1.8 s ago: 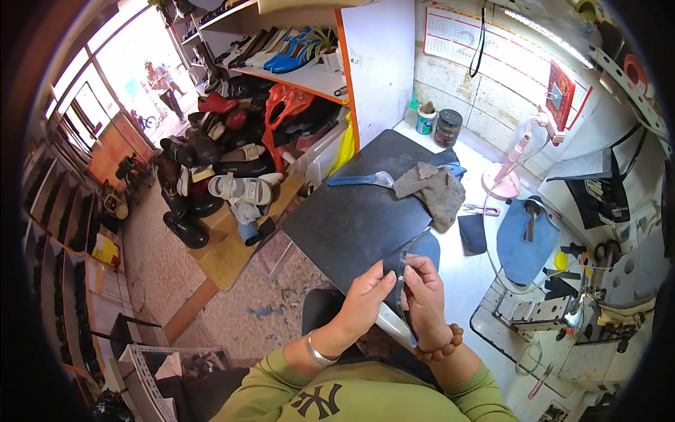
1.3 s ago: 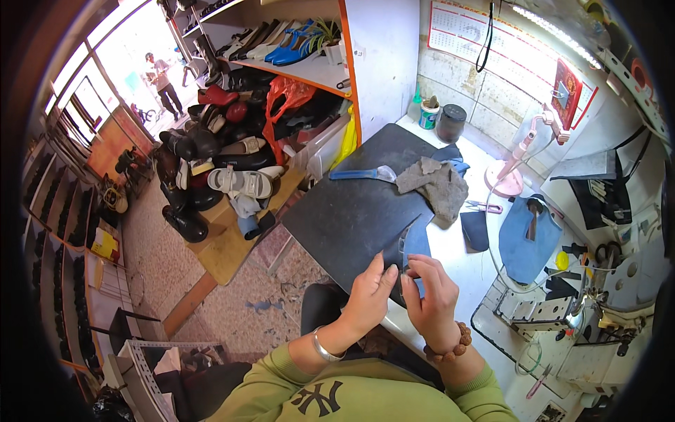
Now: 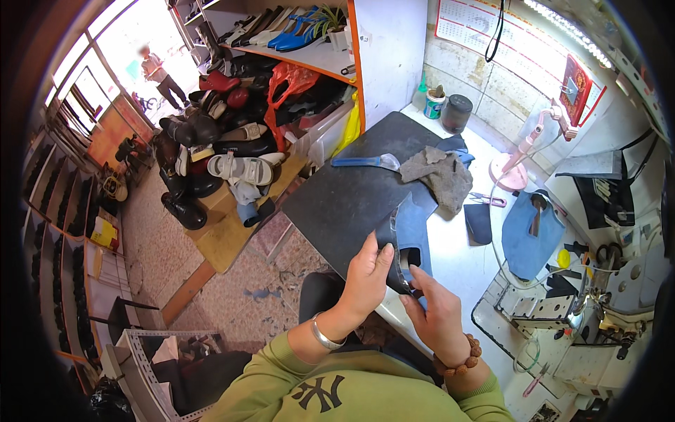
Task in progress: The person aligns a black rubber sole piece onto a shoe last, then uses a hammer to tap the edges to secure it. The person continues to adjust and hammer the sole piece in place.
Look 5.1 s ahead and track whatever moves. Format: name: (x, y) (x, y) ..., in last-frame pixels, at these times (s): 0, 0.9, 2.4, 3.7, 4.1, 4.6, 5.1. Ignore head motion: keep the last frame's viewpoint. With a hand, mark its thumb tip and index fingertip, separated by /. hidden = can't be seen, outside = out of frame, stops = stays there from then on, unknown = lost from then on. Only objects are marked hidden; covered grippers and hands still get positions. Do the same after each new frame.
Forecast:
black leather shoe upper with blue backing: (403, 238) (390, 240) (386, 248) (378, 248) (390, 237) (396, 242) (413, 243)
small curved black leather piece: (451, 143) (451, 143) (454, 148) (451, 294) (449, 297) (474, 279) (455, 265)
left hand: (391, 244)/(394, 229) (363, 227)/(373, 223) (371, 226)/(377, 238) (347, 240)/(357, 229) (377, 244)/(383, 218) (398, 257)/(390, 215) (408, 256)/(418, 237)
right hand: (402, 297)/(411, 270) (403, 315)/(404, 299) (456, 157)/(461, 150) (452, 305)/(470, 300) (444, 308)/(460, 297) (462, 300)/(473, 290) (447, 287)/(446, 258)

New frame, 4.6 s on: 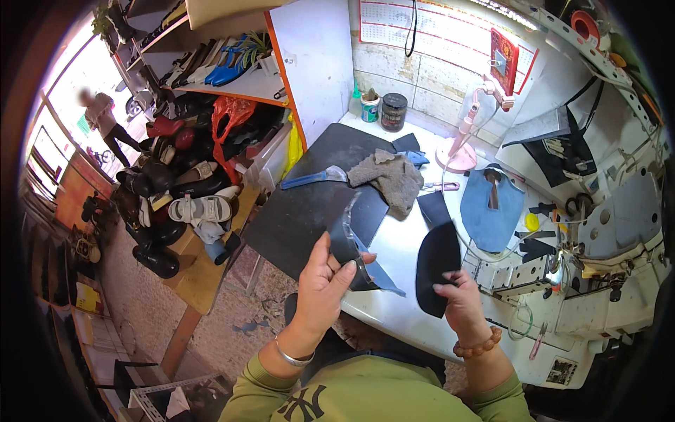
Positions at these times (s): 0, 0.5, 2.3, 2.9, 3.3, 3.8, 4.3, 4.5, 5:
black leather shoe upper with blue backing: (351, 249) (369, 246) (368, 239) (368, 240) (368, 240) (372, 276) (354, 273) (348, 254) (335, 228)
small curved black leather piece: (438, 266) (398, 261) hidden (383, 273) (383, 275) (326, 314) (365, 300) (336, 302) (335, 275)
left hand: (355, 263)/(340, 225) (365, 259)/(372, 240) (365, 260)/(369, 240) (363, 260)/(369, 241) (376, 266)/(368, 237) (361, 247)/(392, 237) (332, 279)/(329, 267) (313, 257)/(327, 243) (339, 274)/(328, 269)
right hand: (436, 287)/(444, 275) (411, 280)/(405, 252) unknown

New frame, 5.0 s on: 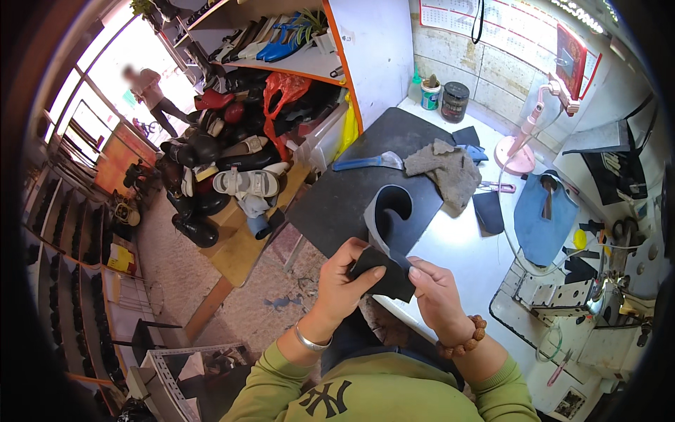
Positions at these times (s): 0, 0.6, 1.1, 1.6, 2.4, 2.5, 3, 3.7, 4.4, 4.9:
black leather shoe upper with blue backing: (387, 219) (385, 219) (373, 216) (368, 210) (358, 228) (356, 229) (361, 219) (363, 214) (360, 235) (394, 244)
small curved black leather piece: (384, 276) (379, 291) (364, 280) (366, 269) (373, 303) (372, 303) (361, 270) (359, 268) (361, 291) (372, 279)
left hand: (384, 268)/(374, 262) (383, 289)/(364, 287) (384, 270)/(363, 262) (374, 255)/(365, 245) (369, 291)/(366, 290) (367, 293)/(364, 291) (373, 257)/(362, 245) (371, 252)/(358, 242) (353, 267)/(333, 247) (368, 268)/(360, 256)
right hand: (410, 270)/(394, 267) (403, 256)/(386, 249) (397, 275)/(377, 237) (394, 261)/(372, 227) (386, 260)/(378, 251) (386, 261)/(377, 252) (386, 266)/(367, 230) (385, 270)/(377, 225) (368, 278)/(382, 272) (388, 290)/(405, 280)

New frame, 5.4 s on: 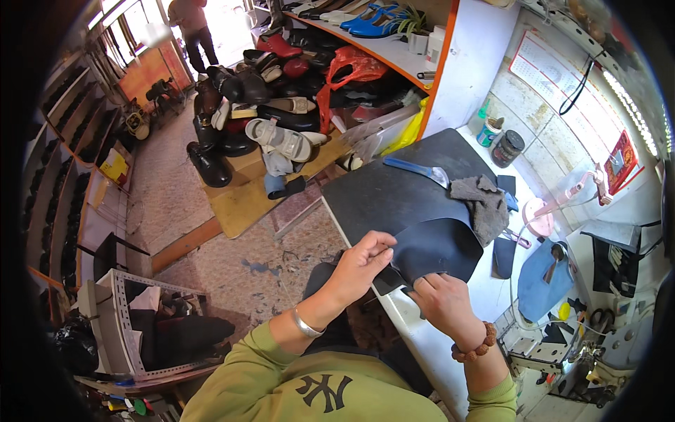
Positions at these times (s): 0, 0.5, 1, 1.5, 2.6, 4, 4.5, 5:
black leather shoe upper with blue backing: (435, 251) (424, 233) (427, 221) (428, 220) (431, 214) (424, 216) (420, 218) (427, 215)
small curved black leather piece: (392, 281) (402, 287) (403, 272) (405, 276) (406, 276) (398, 271) (391, 274) (399, 271)
left hand: (392, 252)/(398, 245) (398, 235)/(419, 238) (402, 252)/(406, 230) (397, 257)/(406, 242) (408, 256)/(399, 246) (408, 249)/(398, 242) (388, 245)/(385, 225) (396, 241)/(393, 224)
right hand: (417, 295)/(421, 295) (416, 296)/(420, 284) (407, 274)/(406, 264) (409, 268)/(410, 238) (437, 229)/(418, 233) (407, 260)/(423, 273) (404, 265)/(420, 275) (412, 264)/(423, 269)

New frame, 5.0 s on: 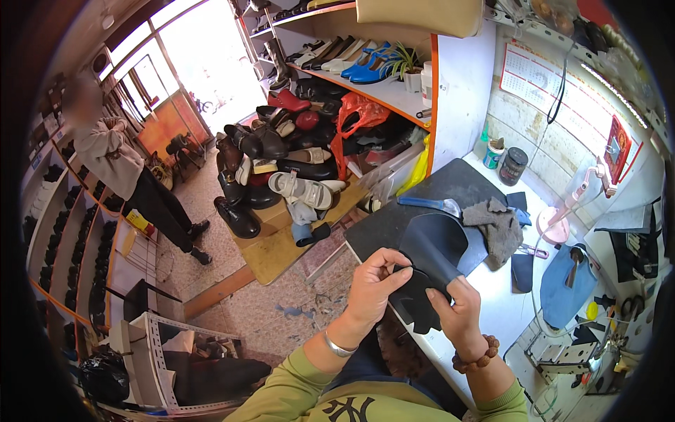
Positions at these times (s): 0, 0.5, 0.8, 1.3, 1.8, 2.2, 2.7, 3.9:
black leather shoe upper with blue backing: (436, 247) (435, 246) (438, 247) (441, 249) (445, 249) (446, 246) (447, 252) (472, 243)
small curved black leather piece: (416, 300) (419, 300) (422, 304) (424, 305) (424, 302) (426, 298) (431, 297) (458, 275)
left hand: (410, 273)/(405, 259) (414, 272)/(406, 256) (419, 279)/(412, 263) (418, 282)/(414, 265) (413, 273)/(409, 263) (417, 272)/(406, 256) (428, 278)/(414, 246) (452, 238)/(458, 229)
right hand: (428, 291)/(438, 295) (432, 293)/(433, 280) (430, 292)/(425, 275) (431, 286)/(427, 276) (431, 286)/(429, 274) (431, 284)/(431, 269) (437, 291)/(434, 279) (463, 302)/(472, 300)

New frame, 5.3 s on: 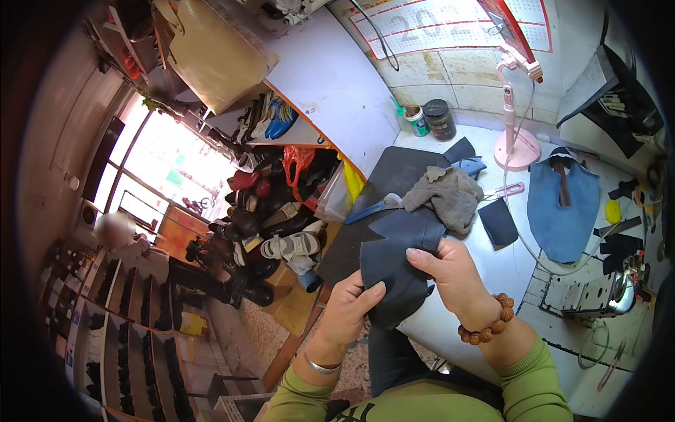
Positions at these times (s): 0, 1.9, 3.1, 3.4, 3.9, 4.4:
black leather shoe upper with blue backing: (407, 230) (408, 294) (375, 268) (384, 265) (372, 262) (375, 261)
small curved black leather piece: (392, 279) (434, 336) (401, 289) (409, 295) (395, 301) (389, 307)
left hand: (381, 286)/(391, 265) outside (389, 312)/(396, 308) (387, 290)/(400, 296) (377, 292)/(387, 285) (364, 278)/(384, 279)
right hand: (410, 249)/(399, 248) (407, 275)/(408, 281) (401, 294)/(400, 266) (407, 288)/(404, 270) (400, 291)/(395, 280) (406, 311)/(396, 314)

